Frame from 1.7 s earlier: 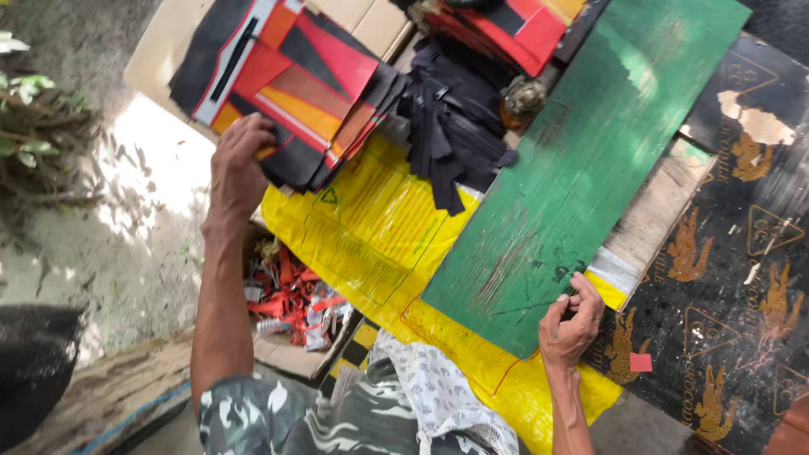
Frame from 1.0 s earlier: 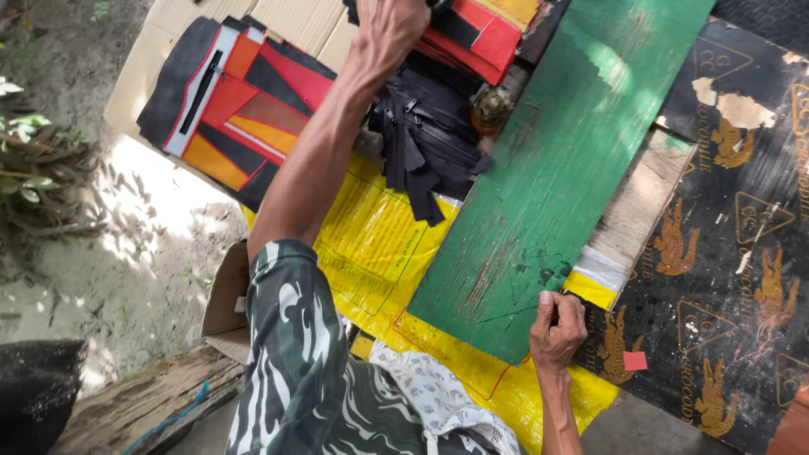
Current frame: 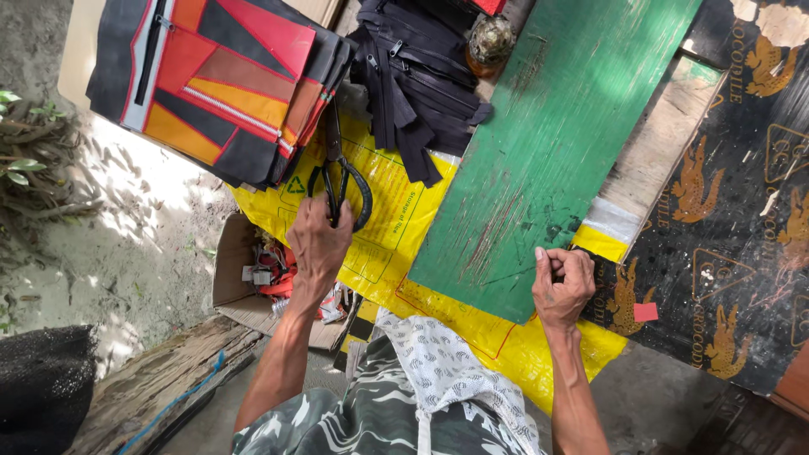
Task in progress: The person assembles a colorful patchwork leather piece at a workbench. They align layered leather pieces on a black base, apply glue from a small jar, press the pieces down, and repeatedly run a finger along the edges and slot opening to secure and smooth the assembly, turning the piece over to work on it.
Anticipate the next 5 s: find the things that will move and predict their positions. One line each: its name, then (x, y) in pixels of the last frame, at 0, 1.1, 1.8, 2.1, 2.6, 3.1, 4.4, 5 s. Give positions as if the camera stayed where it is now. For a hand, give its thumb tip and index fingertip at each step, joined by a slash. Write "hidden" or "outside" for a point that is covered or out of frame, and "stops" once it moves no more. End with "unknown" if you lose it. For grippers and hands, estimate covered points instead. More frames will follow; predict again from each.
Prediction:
small glass glue jar: (485, 57) (451, 86) (582, 238) (563, 248) (539, 222) (589, 241) (667, 303) (707, 306)
glue-crusted jar lid: (492, 37) (465, 65) (634, 247) (611, 265) (718, 292) (629, 260) (717, 315) (746, 317)
left hand: (349, 204)/(330, 195) (479, 86)/(492, 53) (606, 267)/(642, 199) (585, 275)/(606, 240) (550, 260)/(571, 220) (576, 263)/(615, 221) (634, 323)/(677, 289) (522, 6)/outside
right hand: (538, 249)/(548, 255) (530, 243)/(540, 242) (620, 253)/(664, 236) (600, 249)/(617, 243) (717, 300)/(731, 282) (608, 272)/(661, 253) (664, 313)/(724, 307) (698, 355)/(676, 354)

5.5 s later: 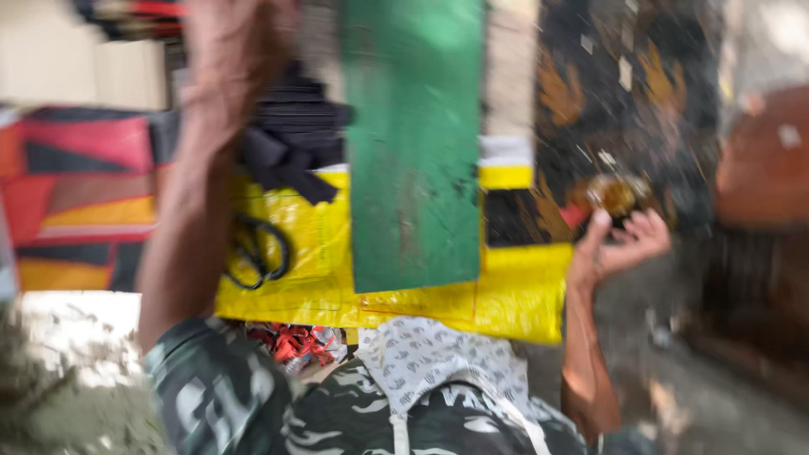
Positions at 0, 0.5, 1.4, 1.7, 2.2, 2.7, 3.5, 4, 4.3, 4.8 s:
patchwork leather panel with white slot strip: (171, 10) (381, 61) (452, 195) (458, 193) (491, 231) (539, 193) (540, 190) (544, 188) (546, 186) (558, 189)
left hand: (273, 17)/(264, 15) (355, 89)/(350, 46) (394, 221)/(347, 180) (397, 218)/(374, 206) (508, 197)/(518, 171) (495, 163)/(488, 128) (493, 162)/(487, 145) (493, 165)/(493, 137) (496, 168)/(497, 135) (505, 180)/(516, 137)
right hand: (601, 212)/(651, 213) (567, 212)/(640, 212) (594, 195)/(651, 179) (613, 213)/(687, 205) (549, 268)/(557, 244) (642, 228)/(637, 203) (655, 234)/(648, 197) (642, 235)/(645, 195) (660, 242)/(642, 225) (563, 299)/(588, 240)

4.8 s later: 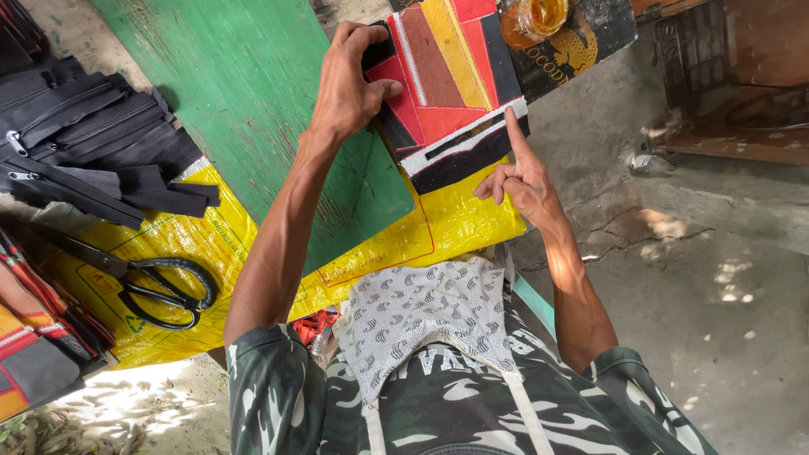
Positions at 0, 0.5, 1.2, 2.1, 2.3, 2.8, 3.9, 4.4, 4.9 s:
left hand: (396, 89)/(383, 33) (399, 88)/(384, 35) (402, 87)/(386, 32) (403, 83)/(387, 31) (405, 83)/(389, 32) (404, 81)/(387, 34) (403, 87)/(386, 35) (398, 88)/(383, 38) (386, 74)/(395, 20)
right hand: (510, 188)/(513, 115) (507, 181)/(504, 109) (477, 206)/(451, 142) (462, 198)/(432, 150) (471, 187)/(442, 142) (473, 203)/(432, 156) (470, 207)/(426, 162) (460, 209)/(421, 158) (598, 106)/(573, 70)

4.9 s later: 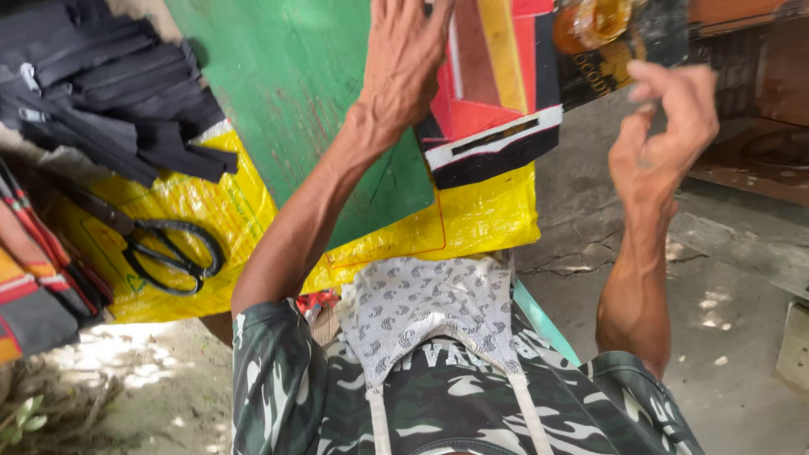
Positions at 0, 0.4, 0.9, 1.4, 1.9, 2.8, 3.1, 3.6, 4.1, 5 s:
patchwork leather panel with white slot strip: (484, 78) (474, 88) (479, 97) (421, 124) (403, 124) (486, 163) (481, 163) (484, 161) stops
left hand: (423, 54)/outside (463, 63)/outside (480, 53)/(500, 5) (381, 129)/(384, 62) (339, 139)/(329, 121) (450, 214)/(441, 166) (452, 216)/(451, 182) stops
right hand: (641, 116)/(624, 76) (612, 68)/(589, 31) (637, 71)/(612, 30) (623, 85)/(606, 43) (645, 82)/(619, 62) (550, 161)/(616, 112) (530, 183)/(553, 115) (521, 185)/(537, 109) (500, 194)/(507, 116) (505, 178)/(517, 106)

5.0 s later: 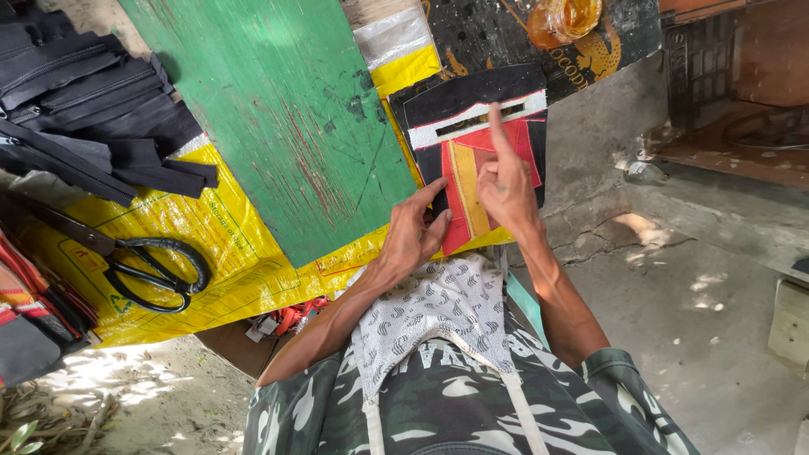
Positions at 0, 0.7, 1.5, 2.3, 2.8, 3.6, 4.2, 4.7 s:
right hand: (494, 173)/(500, 99) (461, 182)/(440, 126) (461, 198)/(442, 139) (567, 108)/(550, 91) (596, 59)/(571, 27) (607, 96)/(584, 95) (547, 124)/(531, 107) (537, 151)/(528, 119)

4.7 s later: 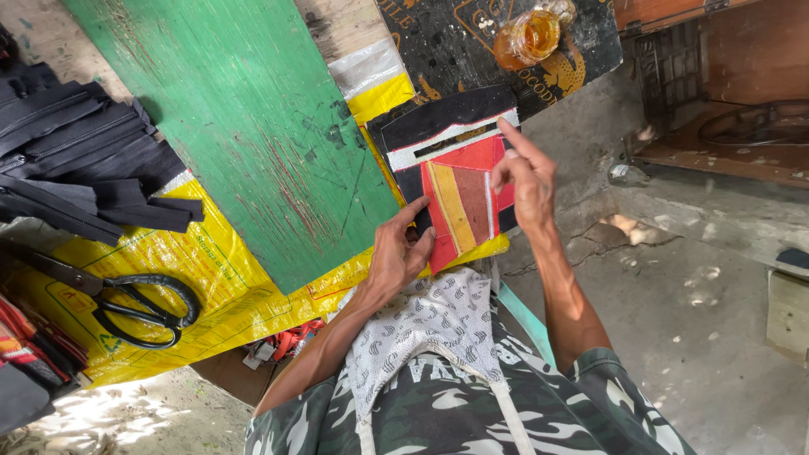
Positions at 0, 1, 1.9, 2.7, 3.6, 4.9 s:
patchwork leather panel with white slot strip: (455, 177) (454, 175) (442, 173) outside outside outside
left hand: (431, 229)/(426, 197) (432, 230)/(427, 196) (397, 219)/(394, 192) outside outside outside
right hand: (513, 159)/(501, 129) (449, 173)/(439, 135) (558, 121)/(578, 88) (556, 59)/(599, 22) (525, 53)/outside (398, 133)/(409, 76)

